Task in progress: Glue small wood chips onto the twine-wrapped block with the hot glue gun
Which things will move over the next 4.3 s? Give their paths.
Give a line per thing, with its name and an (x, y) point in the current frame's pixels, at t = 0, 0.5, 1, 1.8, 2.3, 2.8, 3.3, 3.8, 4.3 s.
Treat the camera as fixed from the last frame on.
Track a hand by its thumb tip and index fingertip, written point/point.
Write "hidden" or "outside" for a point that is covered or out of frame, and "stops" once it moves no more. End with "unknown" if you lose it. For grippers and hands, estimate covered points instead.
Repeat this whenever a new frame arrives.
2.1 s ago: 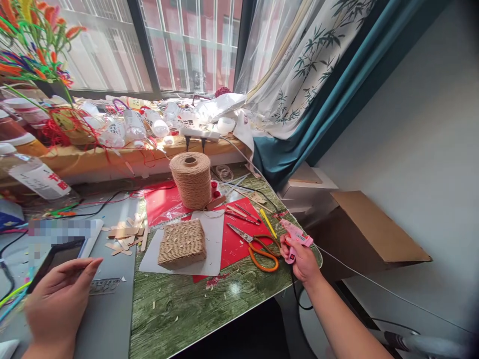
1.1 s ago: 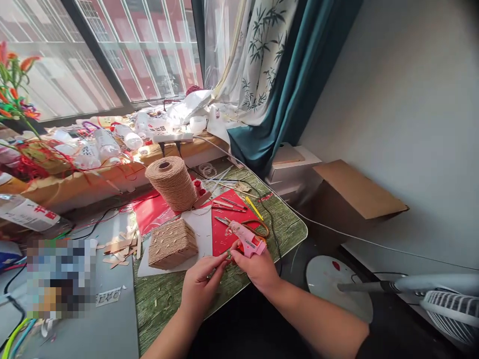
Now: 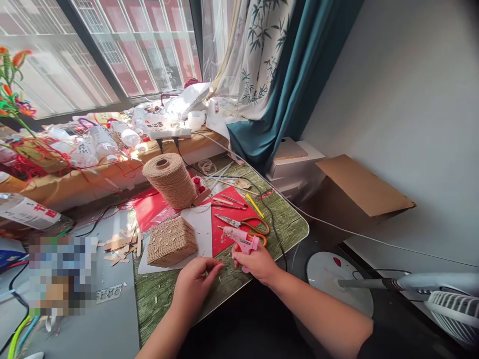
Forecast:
pink hot glue gun: (243, 240) (238, 243) (246, 242) (237, 247) (231, 234) (190, 226) (188, 229) (218, 217) (203, 232)
twine-wrapped block: (171, 242) (171, 242) (171, 242) (171, 242) (172, 242) (177, 251) (175, 252) (189, 276) (186, 266)
left hand: (221, 265)/(219, 269) (223, 266)/(227, 262) (206, 297)/(205, 303) (126, 276)/(104, 257) (164, 261)/(142, 231) (169, 271)/(146, 242) (168, 273)/(144, 243) (174, 306)/(151, 272) (175, 291)/(151, 260)
right hand: (231, 254)/(234, 254) (225, 262)/(227, 259) (233, 255)/(236, 251) (228, 260)/(231, 256) (218, 245)/(223, 236) (170, 243)/(179, 222) (172, 245)/(180, 225) (206, 220)/(209, 222) (193, 239)/(196, 239)

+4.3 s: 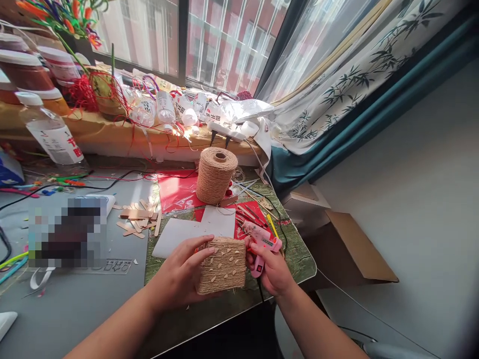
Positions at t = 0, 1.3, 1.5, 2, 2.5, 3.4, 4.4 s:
twine-wrapped block: (222, 265) (219, 274) (228, 293) (209, 258) (182, 223) (184, 232) (185, 234)
left hand: (215, 289)/(216, 250) (212, 295)/(211, 257) (215, 327)/(222, 269) (201, 285)/(198, 238) (183, 238)/(164, 206) (185, 249)/(184, 212) (184, 244)/(182, 211)
right hand: (252, 243)/(247, 243) (259, 239)/(258, 237) (255, 239)/(253, 248) (245, 248)/(243, 252) (251, 247)/(246, 250) (248, 248)/(245, 251) (258, 242)/(253, 239)

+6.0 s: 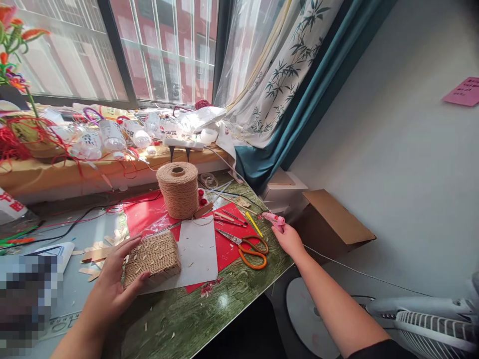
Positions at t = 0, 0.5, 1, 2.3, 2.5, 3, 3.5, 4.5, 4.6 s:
orange-handled scissors: (245, 246) (245, 246) (244, 246) (250, 252) stops
right hand: (273, 228)/(273, 227) (275, 229)/(275, 227) (260, 257)/(252, 246) (245, 258)/(247, 254) (246, 259)/(247, 257) stops

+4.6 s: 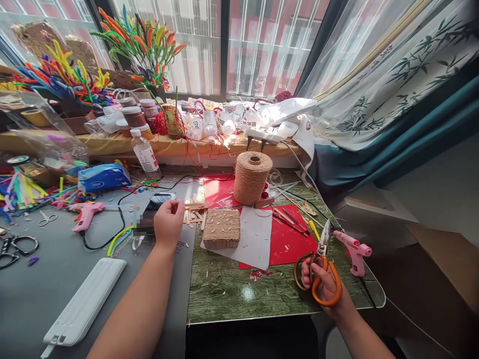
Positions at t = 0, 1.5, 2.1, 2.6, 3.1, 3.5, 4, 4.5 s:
orange-handled scissors: (320, 263) (318, 263) (319, 264) (320, 269) (316, 266) (293, 283) (287, 275) (277, 271)
small wooden stick: hidden (178, 200) (179, 198) (283, 253) (286, 251) (266, 238) (262, 239) (266, 244)
left hand: (183, 202)/(183, 206) (186, 201)/(187, 207) (186, 202)/(185, 207) (281, 263)/(272, 273) (284, 257)/(275, 267) (267, 244)/(264, 253) (264, 246)/(260, 261) (271, 251)/(266, 269)
right hand: (312, 264)/(308, 263) (310, 264)/(307, 264) (307, 265)/(307, 263) (301, 270)/(302, 263) (300, 267)/(307, 264) (295, 279)/(283, 289) (285, 287)/(265, 272) (271, 280)/(263, 279)

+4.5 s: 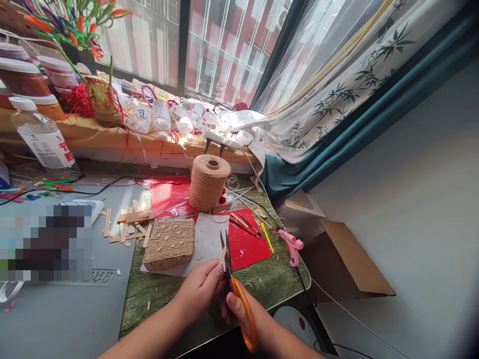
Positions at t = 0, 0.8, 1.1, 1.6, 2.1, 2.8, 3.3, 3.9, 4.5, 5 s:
orange-handled scissors: (233, 284) (238, 288) (238, 289) (238, 285) (253, 286) (255, 289) (259, 294) (263, 295) (263, 299) (258, 295)
small wooden stick: (222, 256) (222, 267) (222, 268) (222, 267) (233, 262) (228, 266) (232, 266) (231, 271) (233, 273) (235, 266)
left hand: (227, 265)/(222, 285) (224, 274)/(221, 289) (224, 276)/(221, 289) (224, 274)/(221, 288) (231, 268)/(233, 279) (228, 265)/(223, 278) (230, 268)/(222, 279) (230, 271)/(221, 278) (233, 273)/(223, 281) (235, 265)/(229, 274)
right hand: (227, 296)/(218, 296) (226, 291)/(230, 311) (233, 310)/(235, 317) (229, 300)/(237, 317) (250, 291)/(250, 308) (255, 294)/(260, 315) (256, 297)/(264, 319) (259, 305)/(272, 320) (259, 310)/(271, 324) (247, 289)/(256, 315)

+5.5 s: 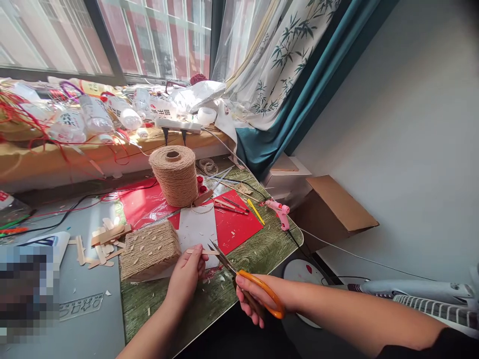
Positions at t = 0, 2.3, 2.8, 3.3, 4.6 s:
small wooden stick: (210, 252) hidden hidden (206, 253) (203, 244)
right hand: (233, 273)/(240, 298) (230, 288)/(235, 294) (235, 293)/(241, 297) (234, 289)/(241, 292) (236, 277)/(225, 292)

